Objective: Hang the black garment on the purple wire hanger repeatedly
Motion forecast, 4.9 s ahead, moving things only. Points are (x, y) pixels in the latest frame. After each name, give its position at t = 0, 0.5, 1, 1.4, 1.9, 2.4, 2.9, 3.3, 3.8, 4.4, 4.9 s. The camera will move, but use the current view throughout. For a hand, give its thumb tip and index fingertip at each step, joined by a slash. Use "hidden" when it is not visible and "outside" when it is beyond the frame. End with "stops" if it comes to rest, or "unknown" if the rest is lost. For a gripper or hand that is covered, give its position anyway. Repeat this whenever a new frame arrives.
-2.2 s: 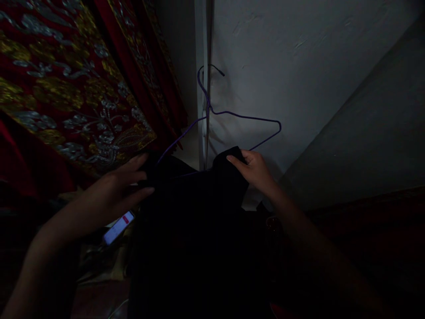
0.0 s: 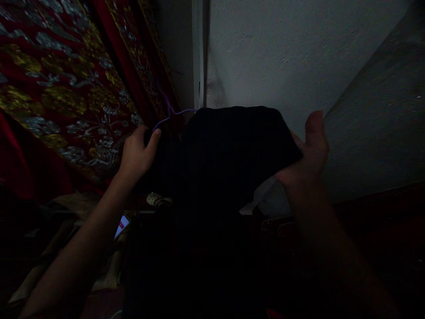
black garment: (206, 204) (191, 253) (193, 214) (190, 223) (191, 225) (197, 225) (199, 225) (198, 227) (197, 227) (197, 221) (198, 221)
purple wire hanger: (174, 119) (167, 184) (228, 119) (199, 125) (203, 129) stops
left hand: (158, 131)/(155, 139) (188, 155)/(200, 181) (144, 159)/(168, 157) (168, 189)/(159, 180) (175, 211)/(165, 203) (191, 222)/(193, 220) (204, 226)/(206, 225) (201, 226)/(204, 225) (206, 223)/(209, 224) (199, 172)/(204, 159) (167, 135)/(170, 140)
right hand: (315, 111)/(255, 128) (196, 199)/(193, 163) (239, 161)/(258, 128) (224, 168)/(232, 126) (198, 200)/(200, 216) (206, 220)/(207, 229) (204, 222)/(208, 230) (202, 223)/(205, 232) (215, 162)/(220, 170) (212, 153)/(213, 163) (207, 179)/(210, 185)

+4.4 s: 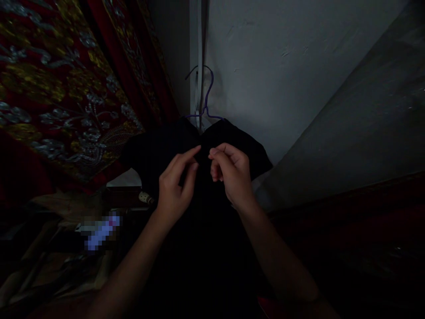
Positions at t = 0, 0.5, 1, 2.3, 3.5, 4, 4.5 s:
black garment: (196, 220) (196, 218) (192, 229) (196, 248) (194, 236) (189, 234) (189, 234)
purple wire hanger: (204, 121) (204, 121) (204, 121) (204, 121) (204, 121) (204, 121) (215, 119)
left hand: (198, 168)/(203, 155) (163, 127)/(166, 133) (130, 178)/(130, 184) (169, 238)/(173, 232) (164, 228)/(165, 226) (154, 197)/(142, 208) (157, 163)/(153, 169)
right hand: (211, 147)/(212, 158) (204, 175)/(207, 181) (201, 209)/(204, 220) (214, 174)/(212, 173) unknown

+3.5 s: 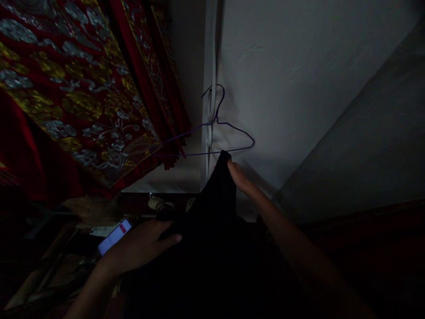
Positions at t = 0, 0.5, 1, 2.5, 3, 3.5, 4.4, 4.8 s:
black garment: (206, 248) (200, 246) (201, 245) (207, 228) (210, 227) (214, 247) (196, 229) (204, 224)
purple wire hanger: (214, 129) (214, 129) (229, 134) (213, 132) (221, 131) (204, 139) (181, 138) (196, 127)
left hand: (176, 237)/(177, 235) (167, 205)/(155, 215) (172, 172)/(168, 178) (193, 134)/(190, 125) (184, 139)/(187, 139) (194, 133)/(211, 137) (152, 175)/(150, 165) (199, 202)/(207, 185)

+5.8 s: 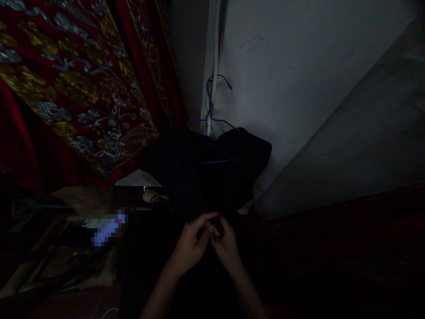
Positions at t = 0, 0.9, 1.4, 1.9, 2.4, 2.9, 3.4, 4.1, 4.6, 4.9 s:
black garment: (203, 222) (209, 218) (206, 218) (206, 217) (222, 218) (217, 230) (190, 255) (193, 257) (198, 255) (199, 239)
left hand: (214, 225)/(217, 220) (230, 152)/(215, 143) (215, 159)/(205, 136) (217, 155)/(194, 124) (218, 184)/(208, 166) (177, 138)/(177, 139) (156, 185)/(158, 185) (176, 191)/(192, 179) unknown
right hand: (209, 226)/(211, 220) (215, 209)/(213, 208) (216, 155)/(215, 160) (219, 145)/(216, 148) (345, 155)/(330, 160) (264, 199)/(258, 198) (194, 207)/(187, 210) (194, 218)/(188, 196) (216, 217)/(192, 183) (228, 168)/(222, 145)

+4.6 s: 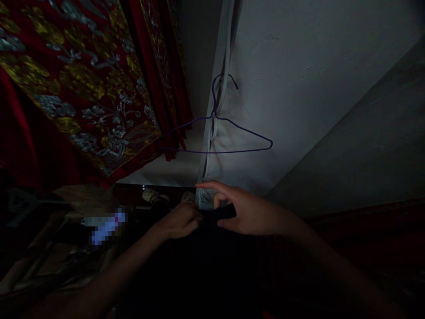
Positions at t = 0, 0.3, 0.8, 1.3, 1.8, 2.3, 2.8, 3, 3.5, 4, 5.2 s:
black garment: (203, 264) (202, 245) (197, 237) (198, 242) (207, 224) (213, 214) (210, 213) (216, 205) (199, 252) (203, 218) (196, 226)
purple wire hanger: (214, 125) (214, 125) (214, 125) (221, 129) (215, 125) (208, 123) (211, 125) (198, 118) (169, 172) (238, 133) (222, 127)
right hand: (221, 223)/(197, 186) (234, 171)/(228, 147) (231, 169)/(230, 175) (233, 176)/(231, 181) (264, 161)/(275, 136) unknown

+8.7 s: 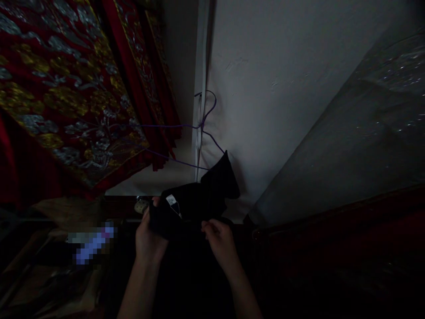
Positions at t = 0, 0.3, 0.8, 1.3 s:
black garment: (193, 244) (191, 271) (205, 257) (194, 246)
left hand: (162, 205)/(168, 209) (195, 213)/(201, 222) (186, 244)/(191, 242) (168, 232)/(168, 236)
right hand: (201, 222)/(203, 233) (197, 232)/(187, 214) (219, 189)/(215, 192) (210, 170)/(207, 173)

